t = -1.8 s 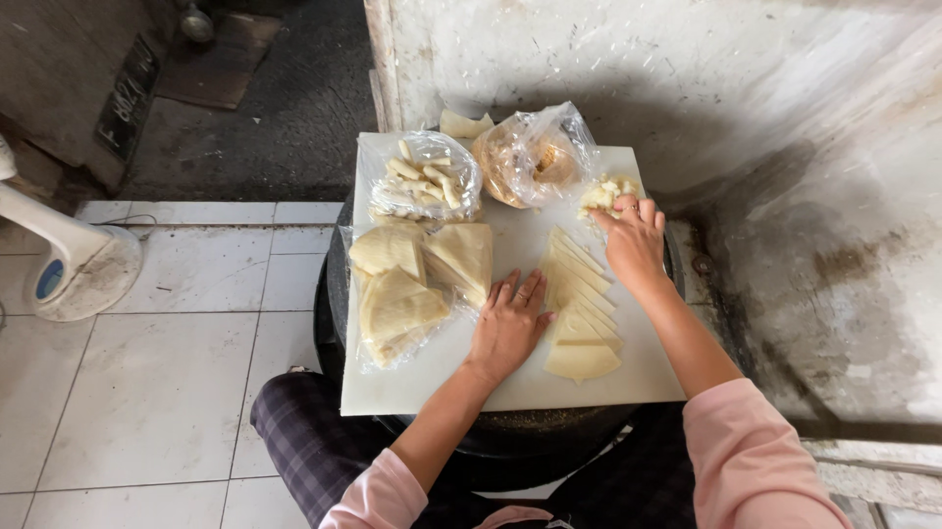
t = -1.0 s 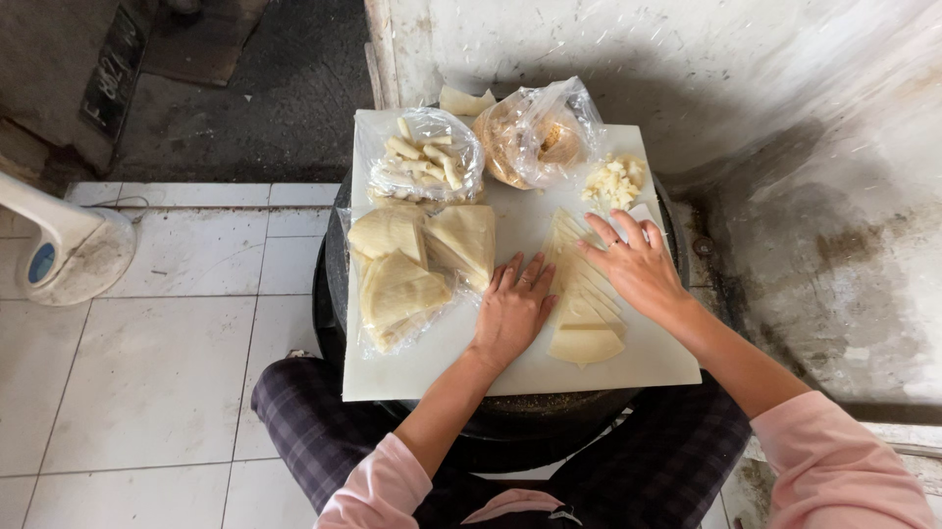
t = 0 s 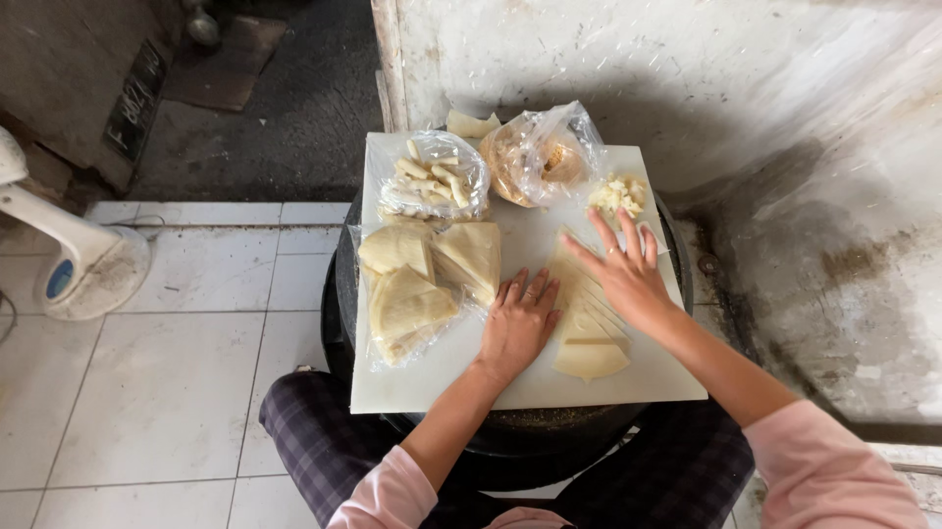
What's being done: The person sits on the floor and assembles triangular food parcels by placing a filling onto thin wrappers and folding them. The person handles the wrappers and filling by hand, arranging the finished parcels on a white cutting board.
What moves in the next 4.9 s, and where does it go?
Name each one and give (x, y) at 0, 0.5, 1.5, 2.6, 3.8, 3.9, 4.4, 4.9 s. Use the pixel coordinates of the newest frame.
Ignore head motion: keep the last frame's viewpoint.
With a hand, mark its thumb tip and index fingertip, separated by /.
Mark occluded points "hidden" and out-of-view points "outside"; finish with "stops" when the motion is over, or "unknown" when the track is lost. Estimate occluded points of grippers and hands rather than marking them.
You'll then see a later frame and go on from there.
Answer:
left hand: (556, 312)/(553, 282) (554, 313)/(552, 282) (553, 313)/(551, 284) (565, 344)/(557, 299) (575, 361)/(561, 353) (580, 367)/(574, 356) (600, 372)/(570, 340) (565, 357)/(555, 337)
right hand: (624, 272)/(563, 242) (624, 264)/(583, 227) (627, 294)/(573, 268) (641, 285)/(580, 267) (606, 363)/(606, 340) (608, 361)/(607, 338) (613, 359)/(612, 333) (631, 356)/(643, 313)

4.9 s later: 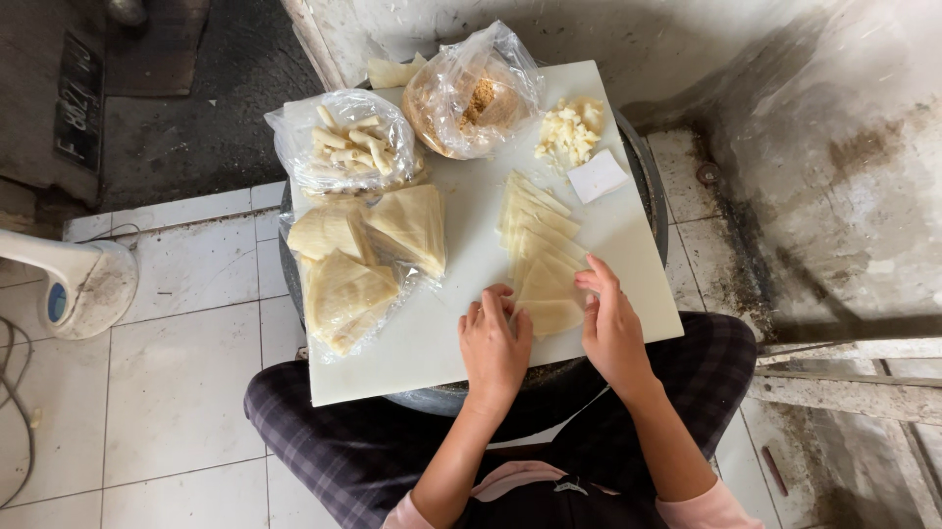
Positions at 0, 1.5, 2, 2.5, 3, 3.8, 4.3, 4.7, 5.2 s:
small white card with teal back: (596, 176) (496, 87) (503, 94) (535, 114) (498, 302) (491, 346) (527, 289) (533, 280) (533, 280)
thin triangular pastry wrapper: (548, 306) (485, 330) (484, 332) (481, 329) (480, 336) (475, 322) (468, 348) (465, 348) (455, 344)
left hand: (522, 313)/(507, 295) (450, 340)/(438, 319) (449, 343)/(437, 317) (447, 341)/(433, 316) (446, 347)/(432, 318) (446, 348)/(434, 318) (440, 371)/(419, 362) (458, 395)/(432, 368) (442, 390)/(441, 369)
right hand: (590, 301)/(593, 254) (523, 100)/(525, 97) (518, 110)/(525, 110) (558, 141)/(560, 137) (530, 316)/(536, 315) (533, 345)/(535, 342) (538, 314)/(558, 294) (490, 349)/(497, 335) (471, 367)/(467, 336)

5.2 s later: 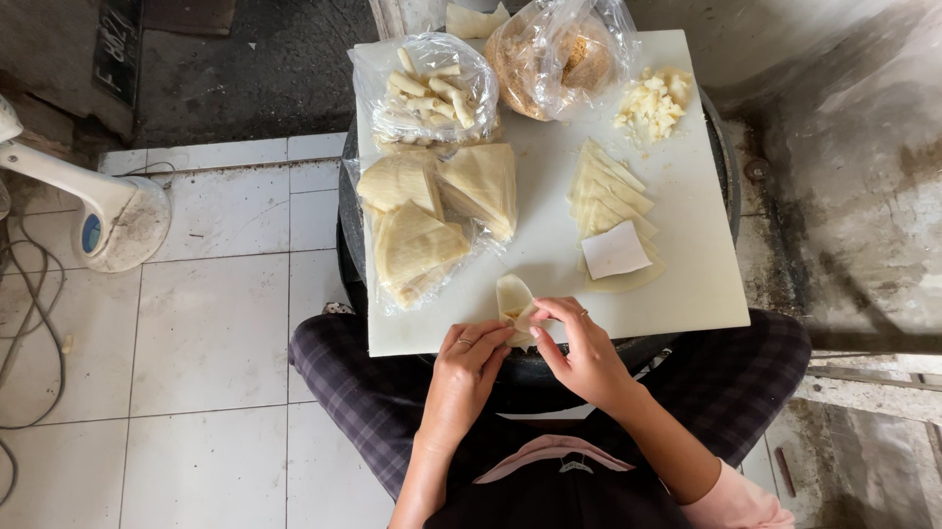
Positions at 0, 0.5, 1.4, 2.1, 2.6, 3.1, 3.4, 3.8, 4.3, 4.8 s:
small white card with teal back: (615, 251) (615, 251) (615, 251) (615, 251) (615, 251) (615, 251) (615, 251) (615, 251) (636, 251) (691, 227)
thin triangular pastry wrapper: (515, 307) (511, 297) (511, 298) (515, 317) (506, 293) (526, 217) hidden hidden hidden hidden
thin triangular pastry wrapper: (624, 281) (624, 281) (624, 281) (624, 281) (624, 281) (624, 281) (624, 281) (624, 281) (624, 281) (636, 253)
left hand: (507, 350)/(509, 329) (502, 318)/(499, 316) (505, 308)/(491, 312) (508, 331)/(500, 331) (487, 317)/(468, 304) (501, 309)/(483, 294) (550, 289)/(533, 276) (605, 281)/(576, 265) (612, 282)/(592, 275) (608, 277)/(591, 280)
right hand: (536, 331)/(539, 299) (525, 323)/(520, 290) (525, 306)/(531, 295) (531, 323)/(527, 316) (547, 304)/(516, 257) (543, 228)/(556, 210) (507, 113)/(511, 88) (639, 242)/(651, 218) (638, 254)/(647, 224) (699, 227)/(695, 216)

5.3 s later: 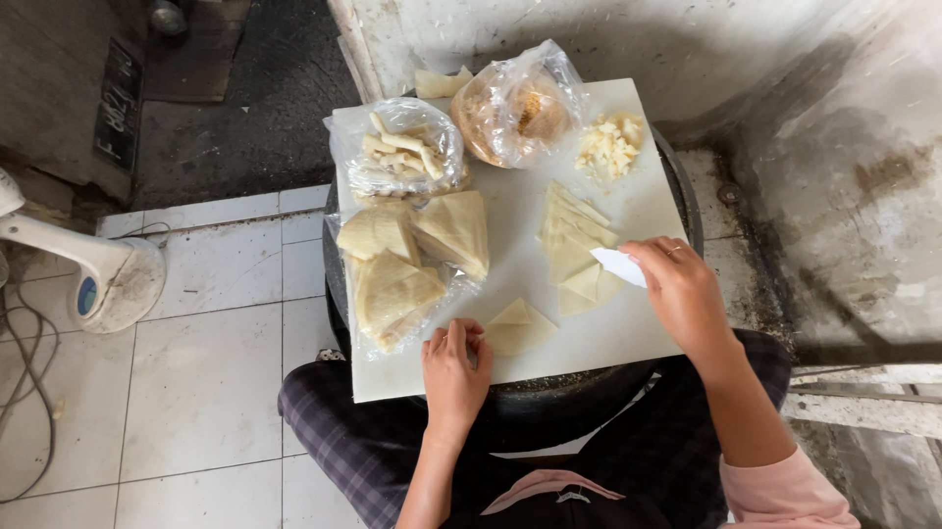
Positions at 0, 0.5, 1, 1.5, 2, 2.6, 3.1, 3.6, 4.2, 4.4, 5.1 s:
small white card with teal back: (620, 266) (583, 137) (539, 124) (553, 129) (531, 310) (538, 326) (543, 291) (517, 331) (529, 216) (509, 201) (509, 201)
thin triangular pastry wrapper: (517, 329) (511, 332) (511, 334) (508, 331) (499, 335) (504, 325) (510, 328) (498, 304) (511, 323) (515, 322) (506, 319)
left hand: (481, 341)/(478, 334) (487, 348)/(475, 333) (482, 352)/(489, 327) (483, 352)/(473, 303) (484, 352)/(473, 319) (485, 353)/(474, 319) (488, 355)/(473, 321) (493, 362)/(484, 338) (499, 355)/(487, 340) (501, 361)/(490, 340) (501, 352)/(500, 342)
right hand: (637, 260)/(625, 247) (614, 123)/(624, 116) (556, 111)/(559, 107) (576, 119)/(582, 116) (549, 295)/(550, 289) (558, 309)/(556, 310) (570, 284)/(571, 272) (525, 336)/(529, 298) (546, 251)/(555, 211) (547, 276)/(556, 248) (522, 334)/(519, 313)

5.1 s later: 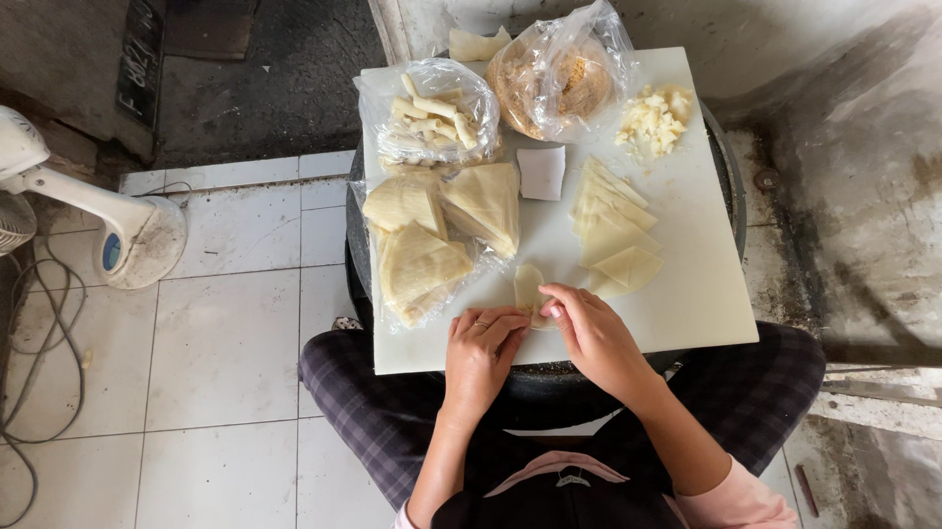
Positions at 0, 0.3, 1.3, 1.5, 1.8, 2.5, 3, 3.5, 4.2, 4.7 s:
small white card with teal back: (540, 172) (540, 172) (540, 172) (540, 172) (540, 172) (540, 172) (540, 172) (540, 172) (540, 172) (540, 195)
thin triangular pastry wrapper: (533, 297) (530, 294) (530, 295) (529, 295) (527, 293) (528, 300) (533, 280) (540, 176) (408, 78) (408, 78)
left hand: (526, 331)/(525, 320) (521, 317)/(518, 312) (522, 309)/(510, 314) (521, 306)/(509, 310) (518, 308)/(509, 305) (506, 307)/(492, 293) (508, 309)/(496, 291) (508, 311)/(496, 293) (513, 310)/(503, 294) (521, 311)/(512, 300)
right hand: (549, 312)/(546, 291) (540, 322)/(539, 308) (545, 306)/(551, 302) (544, 303)/(548, 297) (539, 311)/(542, 303) (576, 343)/(546, 303) (570, 296)/(532, 257) (544, 202)/(556, 188) (563, 154)/(557, 147) (550, 177)/(555, 163)

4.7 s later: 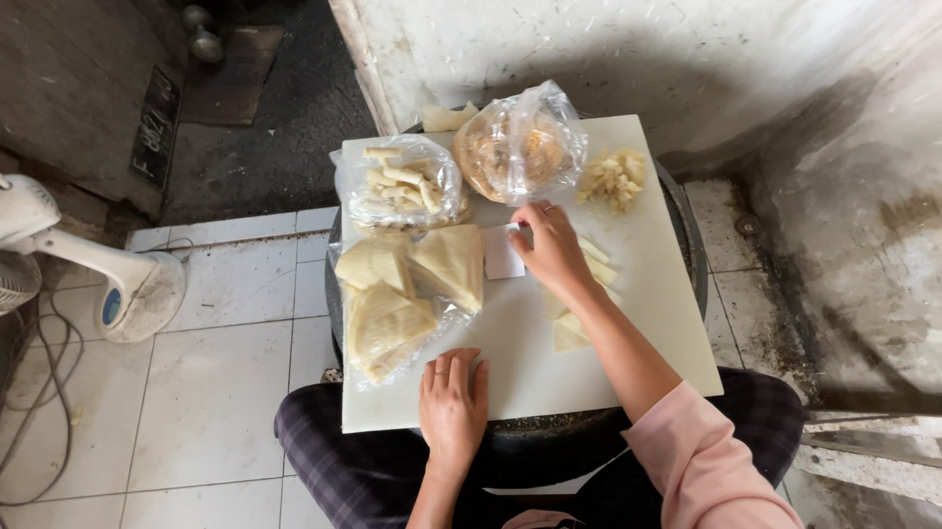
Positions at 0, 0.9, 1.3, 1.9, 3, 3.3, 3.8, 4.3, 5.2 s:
small white card with teal back: (503, 251) (589, 153) (544, 145) (539, 148) (626, 296) (635, 290) (636, 292) (616, 302) (629, 292)
left hand: (482, 363)/(474, 353) (533, 354)/(526, 345) (538, 348)/(531, 340) (539, 350)/(532, 344) (549, 343)/(538, 328) (551, 330)/(558, 324) (549, 328)/(558, 294) (549, 338)/(588, 304) (555, 377)/(549, 355)
right hand: (512, 234)/(516, 221) (598, 179)/(609, 177) (545, 183)/(546, 157) (554, 176)/(541, 169) (658, 320)/(641, 310) (668, 320)/(651, 307) (670, 320)/(652, 308) (646, 326)/(631, 317) (661, 320)/(643, 308)

